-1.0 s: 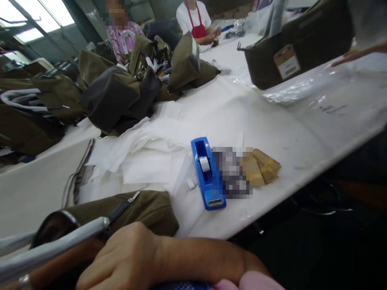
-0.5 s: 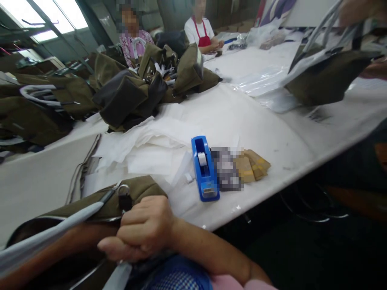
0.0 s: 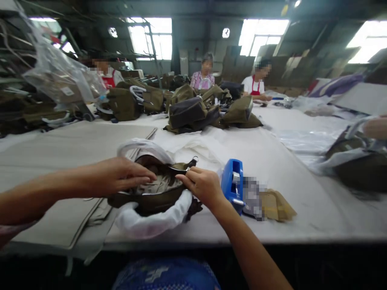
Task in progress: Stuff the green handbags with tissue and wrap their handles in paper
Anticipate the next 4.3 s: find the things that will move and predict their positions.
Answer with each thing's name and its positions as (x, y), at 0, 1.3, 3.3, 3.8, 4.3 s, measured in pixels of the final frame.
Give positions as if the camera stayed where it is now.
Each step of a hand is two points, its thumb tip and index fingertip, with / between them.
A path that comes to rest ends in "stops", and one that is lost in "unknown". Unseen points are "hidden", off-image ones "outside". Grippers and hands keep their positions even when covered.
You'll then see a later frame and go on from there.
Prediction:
olive green handbag with charm: (155, 193) (115, 194) hidden (146, 201) (148, 195)
left hand: (146, 181)/(154, 184) (101, 195)/(117, 190) unknown
right hand: (177, 176)/(187, 184) (115, 191)/(128, 197) unknown

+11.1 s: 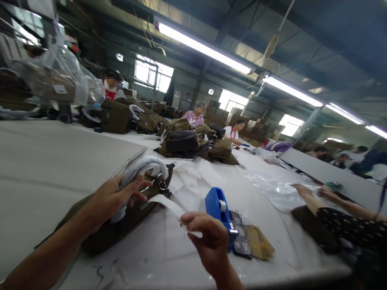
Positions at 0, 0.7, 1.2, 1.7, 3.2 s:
olive green handbag with charm: (118, 217) (127, 221) (128, 219) (139, 218) (141, 228)
white serrated paper strip: (172, 208) (148, 188) (155, 183) (147, 185) (150, 188)
left hand: (149, 176)/(147, 184) (159, 199)/(147, 204) (150, 192)/(152, 178) (157, 176)/(154, 178) (157, 192)/(163, 181)
right hand: (185, 231)/(190, 230) (185, 222)/(182, 204) (160, 190)/(152, 207) (158, 186)/(148, 199) (164, 177)/(158, 183)

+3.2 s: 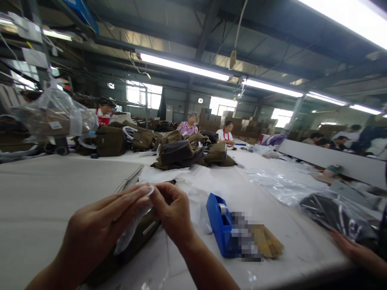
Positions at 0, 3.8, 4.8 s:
olive green handbag with charm: (130, 238) (152, 234) (152, 218)
white serrated paper strip: (142, 201) (145, 180) (145, 180)
left hand: (141, 203)/(149, 192) (151, 204)/(152, 193) unknown
right hand: (148, 188)/(145, 195) (197, 194)/(201, 196) (173, 213)/(174, 200)

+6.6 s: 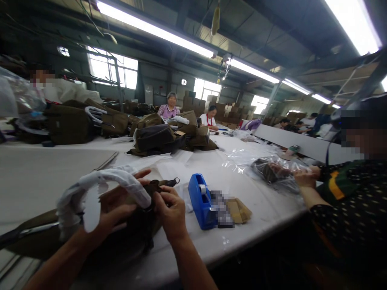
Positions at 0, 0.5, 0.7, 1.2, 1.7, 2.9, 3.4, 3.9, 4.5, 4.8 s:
olive green handbag with charm: (100, 230) (98, 229) (98, 228) (100, 216) (98, 220) (91, 218) stops
thin plastic tag fastener: hidden hidden hidden hidden hidden (152, 214) (189, 212) (151, 211) (148, 207) (141, 214)
right hand: (154, 195)/(151, 206) (145, 239)/(143, 251) (161, 236)/(157, 242) (177, 226)/(171, 218) (175, 218)/(170, 210) (152, 219)/(148, 220) (192, 204)/(197, 191) (160, 212)/(154, 212) (160, 209)/(153, 209) (144, 218)/(140, 218)

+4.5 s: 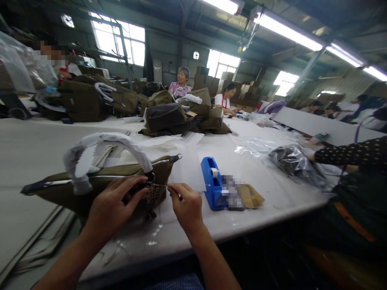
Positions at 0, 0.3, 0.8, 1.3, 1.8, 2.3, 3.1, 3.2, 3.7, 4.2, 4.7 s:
thin plastic tag fastener: (160, 185) (153, 191) (151, 187) (153, 191) (155, 196) (156, 201) (157, 201) (154, 202) (156, 194) (157, 186) (155, 186)
right hand: (171, 188)/(165, 187) (156, 195)/(152, 194) (157, 200)/(148, 197) (163, 203)/(154, 198) (158, 212)/(149, 210) (168, 200)/(161, 198) (162, 203)/(158, 203) (161, 203)/(157, 202) (164, 196)/(158, 195) (166, 189)/(161, 189) (165, 188)/(159, 188)

